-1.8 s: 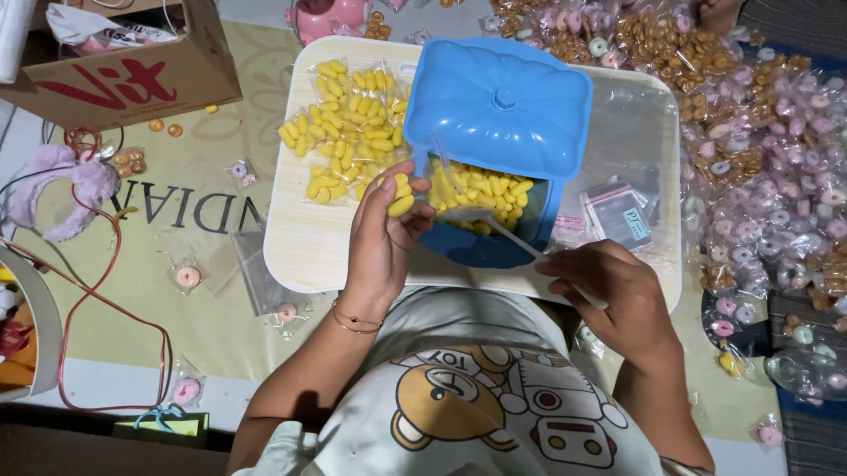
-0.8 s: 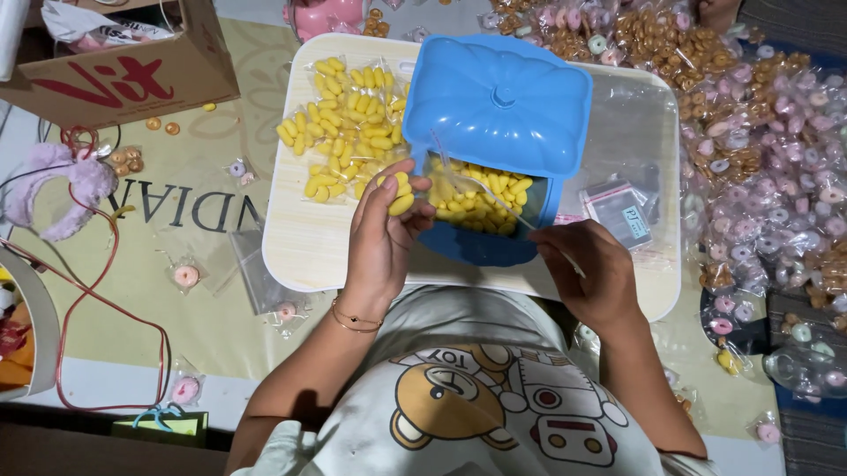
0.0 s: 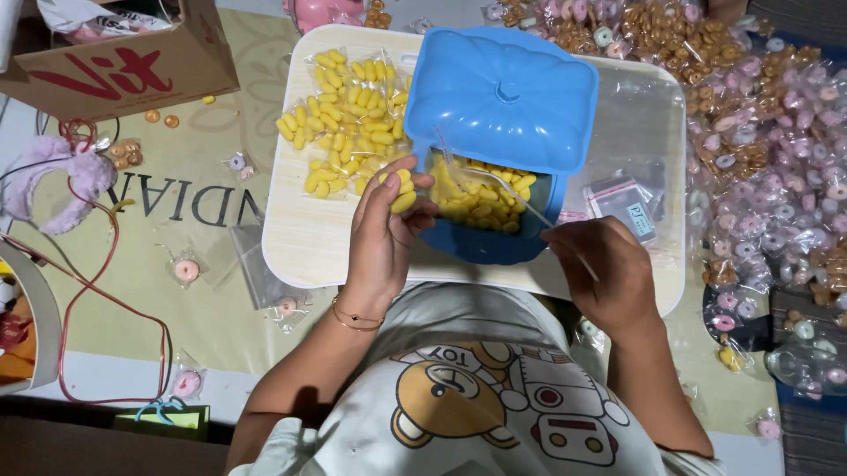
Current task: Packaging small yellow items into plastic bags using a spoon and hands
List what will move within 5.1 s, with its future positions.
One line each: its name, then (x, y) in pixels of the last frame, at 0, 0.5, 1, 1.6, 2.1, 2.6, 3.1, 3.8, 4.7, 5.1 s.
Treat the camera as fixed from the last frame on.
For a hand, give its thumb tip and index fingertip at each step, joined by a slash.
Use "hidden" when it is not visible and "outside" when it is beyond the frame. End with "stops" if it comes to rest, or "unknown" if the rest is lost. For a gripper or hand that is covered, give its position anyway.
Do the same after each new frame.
white plastic spoon: (521, 201) (524, 201) (478, 211) (518, 195) (525, 192) (522, 192) (544, 199) (604, 189) (581, 245) (591, 239)
small clear bag of yellow candies: (406, 188) (406, 188) (407, 188) (405, 189) (396, 185) (377, 179) (382, 180) (445, 180) (435, 181) (432, 195)
left hand: (394, 180)/(410, 162) (393, 180)/(409, 162) (395, 180)/(411, 162) (393, 180)/(409, 162) (382, 177)/(398, 159) (361, 174)/(376, 152) (368, 176)/(383, 152) (427, 181)/(448, 154) (440, 197)/(452, 180) (451, 207)/(460, 182)
right hand: (553, 239)/(547, 239) (572, 229)/(561, 234) (484, 264)/(493, 267) (570, 198)/(553, 206) (598, 190)/(578, 199) (589, 188)/(570, 198) (627, 185)/(614, 194) (703, 259)/(663, 247) (687, 329)/(659, 300) (719, 301)/(677, 287)

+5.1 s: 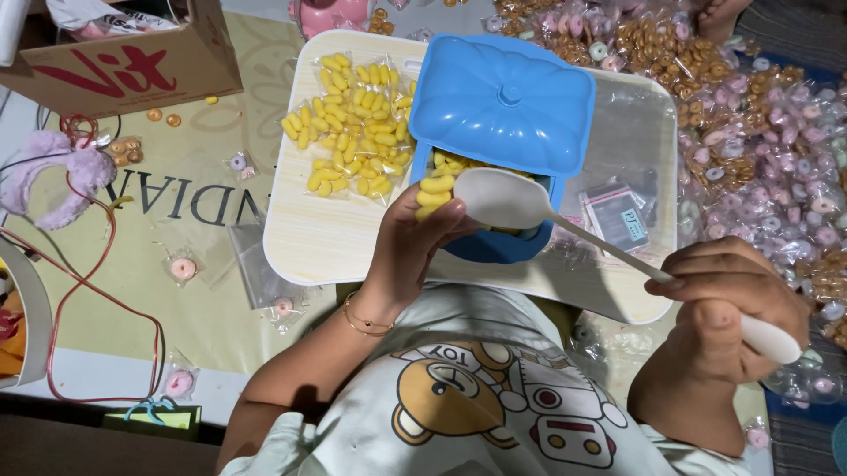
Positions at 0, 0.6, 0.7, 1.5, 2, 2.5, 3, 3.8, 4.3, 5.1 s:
white plastic spoon: (590, 238) (604, 235) (612, 232) (638, 227) (499, 201) (507, 198) (515, 200) (516, 198) (530, 206) (565, 208)
small clear bag of yellow candies: (437, 193) (454, 200) (454, 208) (379, 185) (398, 194) (401, 193) (402, 194) (403, 194) (403, 196) (397, 187)
left hand: (456, 204)/(464, 182) (462, 212)/(479, 195) (447, 199)/(479, 186) (360, 168)/(394, 151) (381, 175)/(404, 158) (389, 176)/(411, 157) (388, 177)/(410, 159) (392, 178)/(413, 157) (391, 181)/(412, 162) (384, 166)/(406, 151)
right hand: (712, 297)/(672, 285) (725, 260)/(691, 258) (737, 259)/(700, 257) (780, 285)/(747, 266) (534, 238)/(528, 236) (554, 205)/(545, 217) (570, 207)/(560, 221) (560, 222)/(552, 229) (600, 206)/(581, 218) (652, 196)/(641, 204)

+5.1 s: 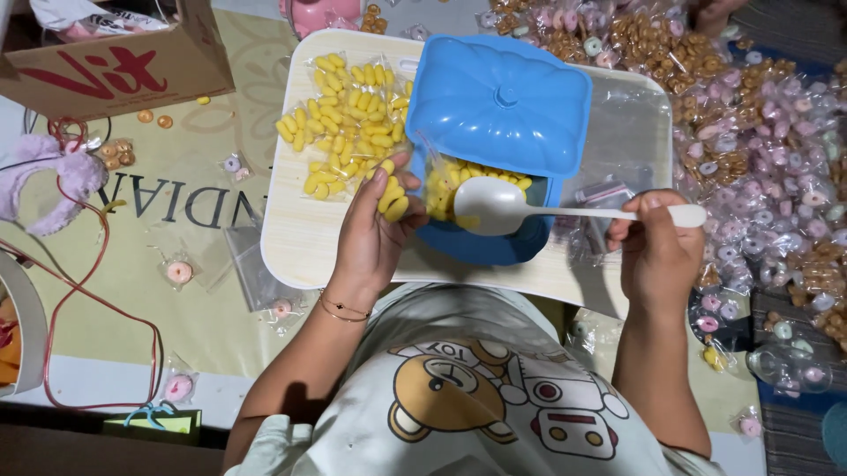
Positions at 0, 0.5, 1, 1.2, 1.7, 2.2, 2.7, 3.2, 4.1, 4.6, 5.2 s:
white plastic spoon: (562, 212) (654, 196) (669, 195) (730, 193) (764, 189) (647, 193) (658, 191) (722, 211) outside outside (780, 222)
small clear bag of yellow candies: (394, 193) (395, 194) (396, 192) (395, 195) (395, 197) (462, 220) (447, 211) (433, 209) (398, 173) (395, 162) (357, 190)
short yellow candy piece: (467, 221) (541, 170) (552, 172) (597, 153) (621, 142) (520, 169) (532, 166) (611, 172) outside hidden hidden
left hand: (381, 173)/(403, 156) (384, 174)/(405, 156) (384, 172)/(406, 155) (383, 174)/(404, 157) (383, 180)/(403, 164) (448, 196)/(477, 175) (433, 193)/(456, 174) (419, 192)/(440, 173) (383, 155)/(403, 137) (382, 143)/(396, 124) (340, 175)/(355, 151)
right hand: (648, 199)/(638, 207) (775, 198)/(757, 206) (795, 202)/(787, 209) outside outside (773, 199)/(758, 210) (792, 200)/(762, 213) outside/(832, 250) outside unknown

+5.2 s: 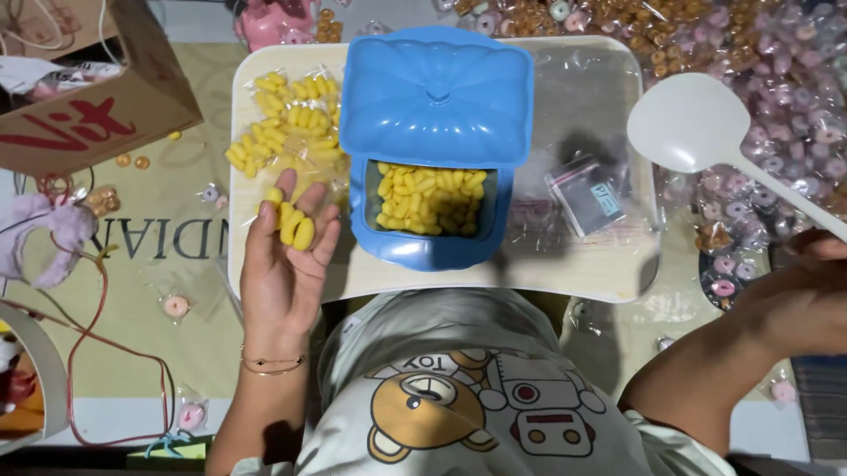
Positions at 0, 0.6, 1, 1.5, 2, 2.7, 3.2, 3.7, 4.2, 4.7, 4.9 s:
white plastic spoon: (768, 182) (472, 231) (479, 202) (501, 204) (483, 201) (542, 198) (458, 207) (481, 216) (438, 226) (470, 207) (487, 206)
small clear bag of yellow candies: (295, 218) (314, 229) (328, 235) (327, 236) (320, 233) (333, 235) (333, 236) (343, 237) (326, 234) (336, 236) (337, 237)
left hand: (268, 208)/(290, 177) (287, 217)/(315, 187) (306, 225)/(334, 196) (306, 224)/(333, 196) (299, 225)/(318, 193) (312, 226)/(337, 196) (314, 228)/(335, 198) (326, 229)/(344, 201) (311, 225)/(326, 195) (320, 225)/(344, 199) (322, 227)/(345, 200)
right hand: outside/(826, 253) (515, 286)/(502, 286) (522, 218)/(510, 220) (567, 198)/(548, 210) (548, 189)/(533, 201) (632, 185)/(625, 196) (483, 257)/(478, 259) (506, 256)/(498, 254) (445, 282)/(442, 274) (508, 229)/(494, 240) (548, 207)/(527, 227)

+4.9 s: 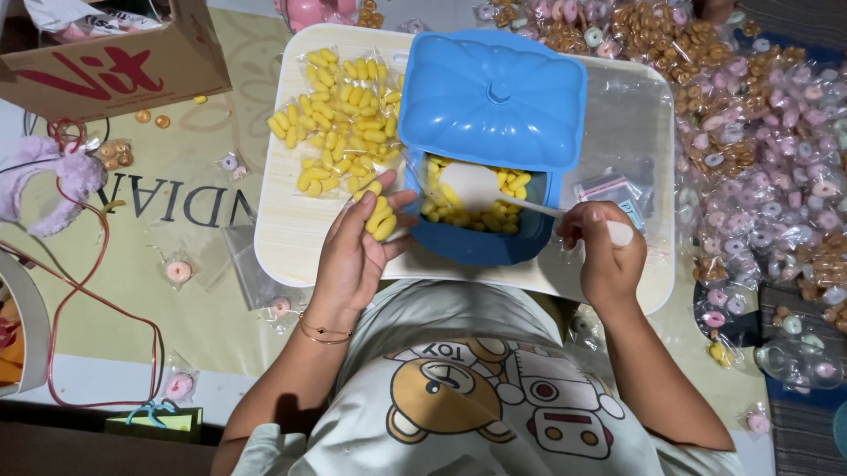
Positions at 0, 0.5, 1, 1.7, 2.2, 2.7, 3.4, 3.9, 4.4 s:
white plastic spoon: (523, 204) (567, 220) (527, 192) (526, 211) (516, 205) stops
small clear bag of yellow candies: (381, 212) (383, 212) (393, 208) (383, 194) (484, 262) (654, 226) (629, 217) (628, 223) (636, 223)
yellow banana-shaped candy: (451, 196) (477, 209) (406, 198) (387, 186) hidden hidden hidden hidden hidden
left hand: (372, 199)/(392, 178) (374, 198)/(393, 176) (375, 202)/(399, 176) (348, 196)/(375, 154) (459, 317)/(497, 215) (330, 275)/(325, 255) (361, 299)/(357, 294) (358, 308)/(353, 313) (344, 318)/(330, 340)
right hand: (594, 208)/(568, 226) (649, 224)/(640, 229) (624, 223)/(588, 237) (628, 231)/(669, 202) (525, 265)/(520, 261) (697, 232)/(693, 229) (669, 220)/(667, 216) (668, 222)/(665, 221) (679, 224)/(680, 223)

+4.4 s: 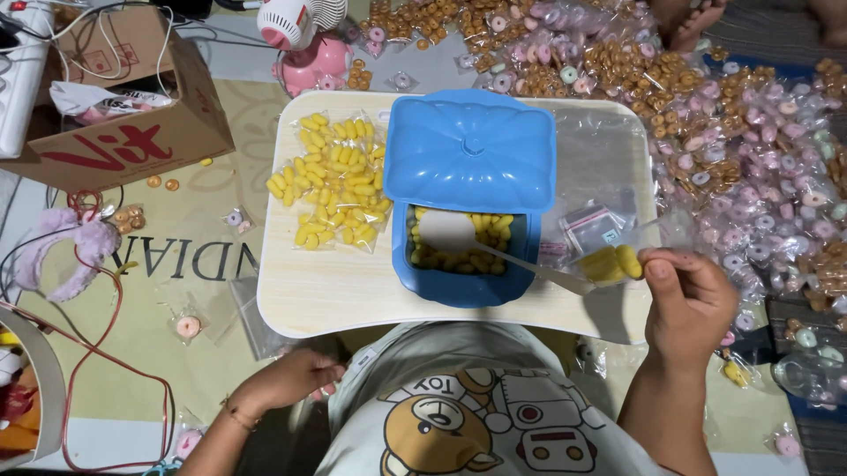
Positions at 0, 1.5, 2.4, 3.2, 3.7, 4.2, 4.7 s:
small clear bag of yellow candies: (614, 262) (491, 290) (484, 303) (489, 274) stops
left hand: (344, 370)/(332, 393) (471, 277)/(493, 272) (466, 290)/(475, 315) (459, 255)/(477, 221) (467, 254)/(476, 223) (466, 236)/(486, 224) (462, 238)/(485, 229)
right hand: (654, 261)/(656, 259) (530, 262)/(533, 267) (492, 270)/(499, 263) (637, 254)/(639, 241) (519, 260)/(518, 235) (523, 256)/(523, 254) (522, 262)/(514, 274)

